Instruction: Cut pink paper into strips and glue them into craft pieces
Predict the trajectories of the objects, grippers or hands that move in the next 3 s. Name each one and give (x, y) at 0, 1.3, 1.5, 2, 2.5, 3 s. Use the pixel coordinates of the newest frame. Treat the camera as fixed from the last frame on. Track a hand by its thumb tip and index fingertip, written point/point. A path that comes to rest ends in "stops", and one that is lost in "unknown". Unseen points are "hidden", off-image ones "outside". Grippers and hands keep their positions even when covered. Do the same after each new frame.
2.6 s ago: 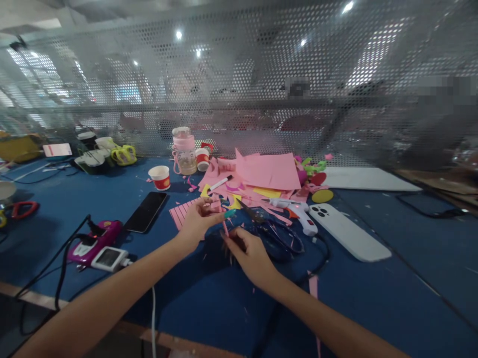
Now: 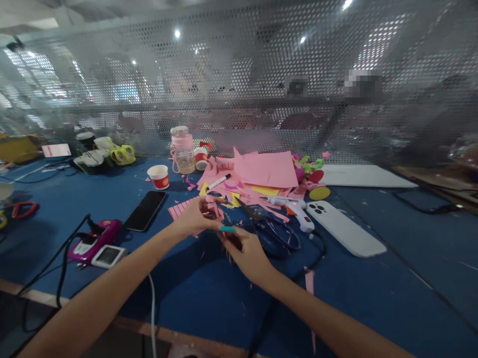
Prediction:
teal-handled craft tool: (227, 229) (226, 213) stops
left hand: (225, 229)/(225, 204) (227, 216)/(223, 204) stops

